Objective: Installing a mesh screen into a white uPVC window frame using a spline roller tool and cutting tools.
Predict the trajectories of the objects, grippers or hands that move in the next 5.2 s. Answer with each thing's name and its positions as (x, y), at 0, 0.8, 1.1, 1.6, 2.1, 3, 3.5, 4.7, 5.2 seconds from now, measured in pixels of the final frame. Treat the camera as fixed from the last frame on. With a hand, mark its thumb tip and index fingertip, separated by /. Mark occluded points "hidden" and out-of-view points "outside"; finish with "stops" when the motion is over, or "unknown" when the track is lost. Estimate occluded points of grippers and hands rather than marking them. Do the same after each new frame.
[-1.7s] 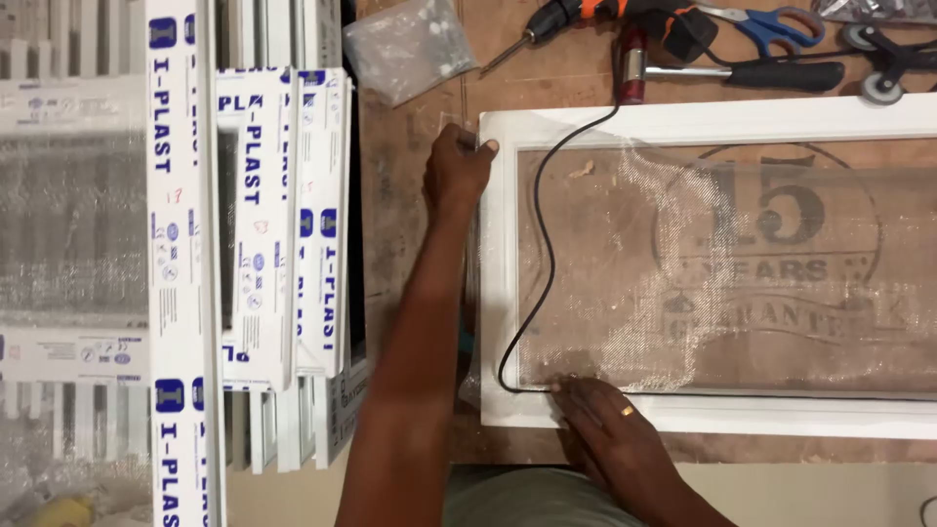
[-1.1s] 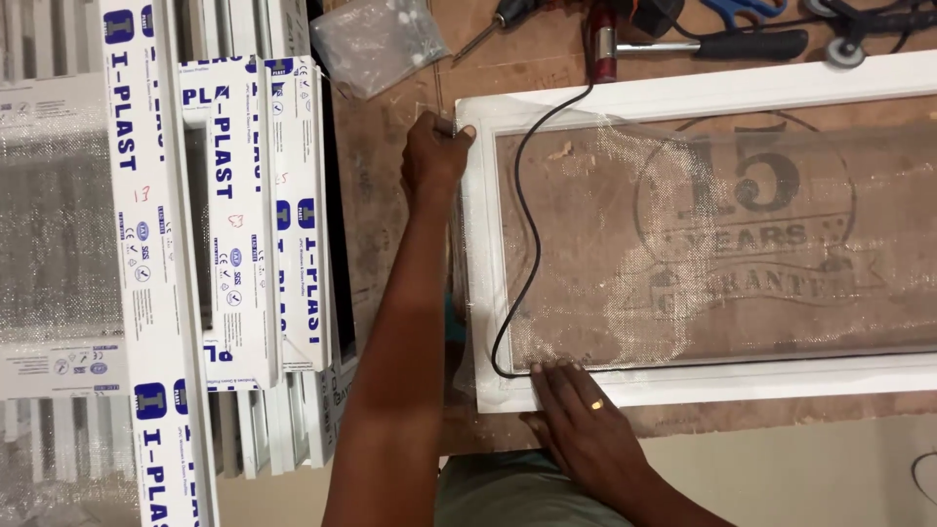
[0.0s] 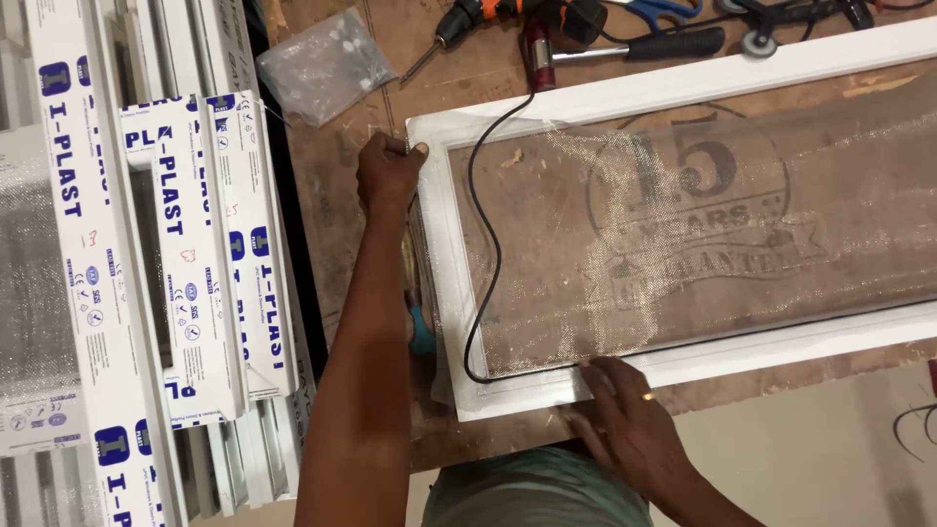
right hand: (571, 417)/(586, 365) (600, 405)/(618, 357) (616, 402)/(637, 349) (632, 395)/(652, 345) (649, 389)/(669, 340) (680, 382)/(701, 335) (702, 370)/(724, 325) (788, 361)/(810, 316) (810, 356)/(832, 312)

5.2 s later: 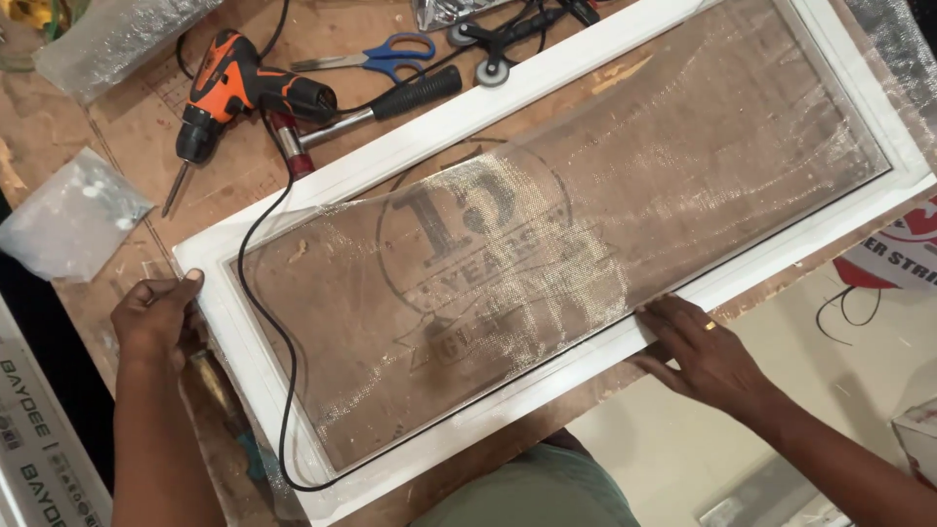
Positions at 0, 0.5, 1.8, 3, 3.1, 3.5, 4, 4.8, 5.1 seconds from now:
right hand: (635, 360)/(639, 312) (648, 345)/(660, 292) (664, 326)/(682, 267) (716, 295)/(735, 240) (726, 298)/(747, 241) (739, 288)/(759, 231) (759, 272)/(786, 210) (784, 255)/(809, 195) (793, 249)/(818, 188)

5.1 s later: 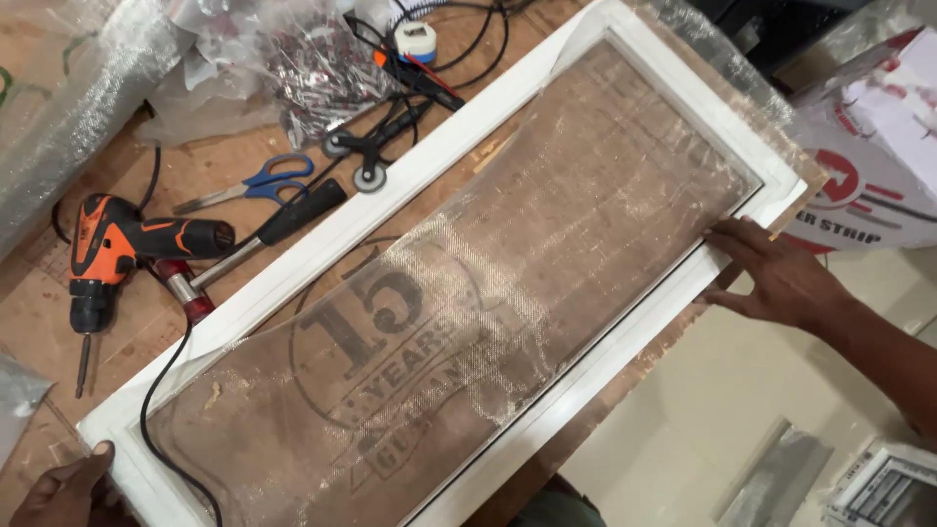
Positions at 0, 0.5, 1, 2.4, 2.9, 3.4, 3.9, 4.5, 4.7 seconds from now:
grey mesh screen sheet: (477, 313) (477, 313) (477, 313) (477, 313) (477, 313) outside outside outside outside
left hand: (108, 451)/(105, 471) (104, 457)/(105, 474) (95, 467)/(89, 487) (70, 491)/(58, 510) outside outside outside outside outside
right hand: (703, 298)/(708, 233) (716, 287)/(728, 220) (717, 284)/(738, 209) unknown

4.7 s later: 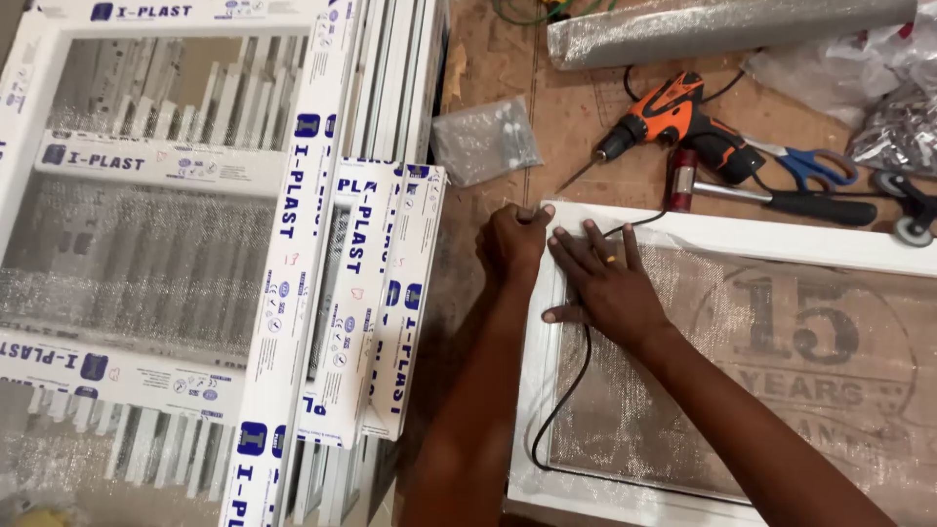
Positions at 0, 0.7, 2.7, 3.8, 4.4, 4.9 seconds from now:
black two-wheel spline roller: (915, 203) (915, 203) outside outside (529, 522) (540, 518)
white uPVC window frame: (739, 373) (739, 373) (739, 373) (810, 403) stops
grey mesh screen sheet: (739, 379) (755, 385) (724, 388) (810, 420) (805, 427) (804, 429)
black rubber spline cord: (589, 348) (589, 348) (589, 348) (579, 358) (596, 371) (596, 371)
left hand: (551, 210)/(532, 227) (561, 212)/(532, 223) (561, 214)/(544, 222) (589, 222)/(570, 231) (615, 379)/(545, 317) (596, 446)/(559, 410)
right hand: (545, 323)/(556, 239) (547, 321)/(558, 238) outside outside/(543, 460) outside/(546, 476) outside/(560, 482)

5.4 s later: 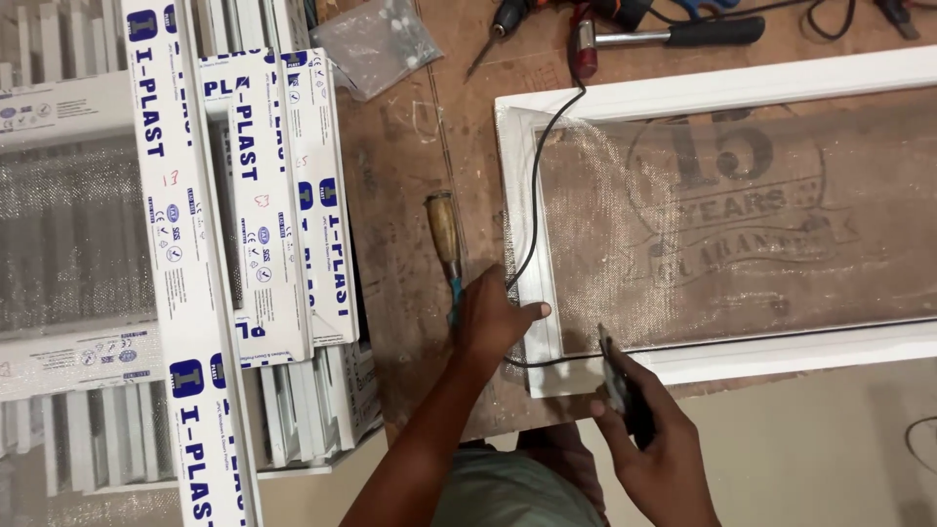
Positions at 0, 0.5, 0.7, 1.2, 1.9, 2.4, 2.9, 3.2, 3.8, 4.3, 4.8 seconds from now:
black two-wheel spline roller: (627, 398) (647, 397) (657, 381) (622, 370) (605, 366) (603, 356) (615, 357) (602, 303) (601, 315) (593, 281) (588, 281)
grey mesh screen sheet: (732, 236) (729, 233) (724, 229) (710, 229) (698, 221) (695, 215) (716, 206) (722, 207) (711, 207) (695, 209) (694, 208)
left hand: (549, 311)/(504, 282) (551, 312)/(508, 277) (551, 311)/(510, 281) (550, 308)/(510, 277) (544, 301)/(512, 277) (546, 298)/(511, 276) (548, 295)/(514, 278) (549, 295)/(510, 275) (547, 265)/(510, 258) (544, 268)/(510, 259) (540, 223)/(493, 208)
right hand: (595, 404)/(615, 355) (627, 410)/(647, 361) (645, 393)/(666, 359) (599, 367)/(616, 368) (580, 359)/(591, 347) (574, 346)/(589, 338) (581, 336)/(595, 331) (569, 293)/(583, 291) (570, 311)/(584, 308) (560, 277)/(570, 280) (555, 272)/(564, 273)

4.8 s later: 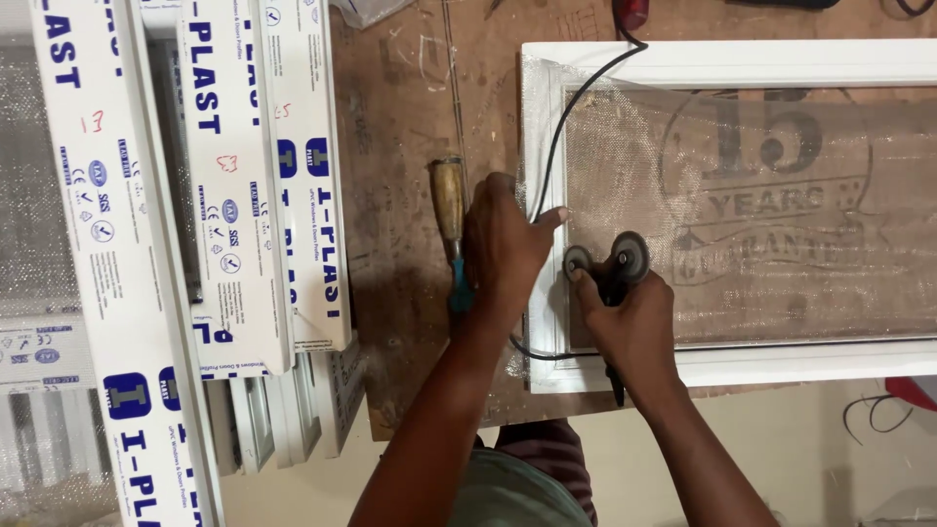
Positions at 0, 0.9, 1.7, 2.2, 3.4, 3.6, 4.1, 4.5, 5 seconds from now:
black two-wheel spline roller: (611, 290) (613, 240) (611, 215) (607, 174) (608, 138) (612, 214) (617, 346) (608, 354) (605, 356)
grey mesh screen sheet: (741, 222) (718, 213) (720, 222) (704, 225) (731, 213) (733, 215) (752, 221) (750, 223) (724, 246)
black rubber spline cord: (540, 202) (540, 202) (540, 202) (540, 202) (540, 202) (540, 202) (540, 202) (540, 202) (570, 242)
left hand: (563, 214)/(510, 187) (550, 210)/(512, 177) (552, 134)/(512, 126) (550, 132)/(510, 125) (555, 69)/(515, 71) (556, 66)/(517, 72) (560, 71)/(516, 75) (558, 74)/(515, 74) (590, 232)/(531, 224)
right hand: (576, 275)/(583, 275) (578, 227)/(591, 231) (577, 196)/(590, 201) (576, 158)/(590, 161) (575, 131)/(594, 148) (579, 210)/(590, 218) (582, 329)/(590, 331) (576, 333)/(589, 327) (568, 345)/(577, 345)

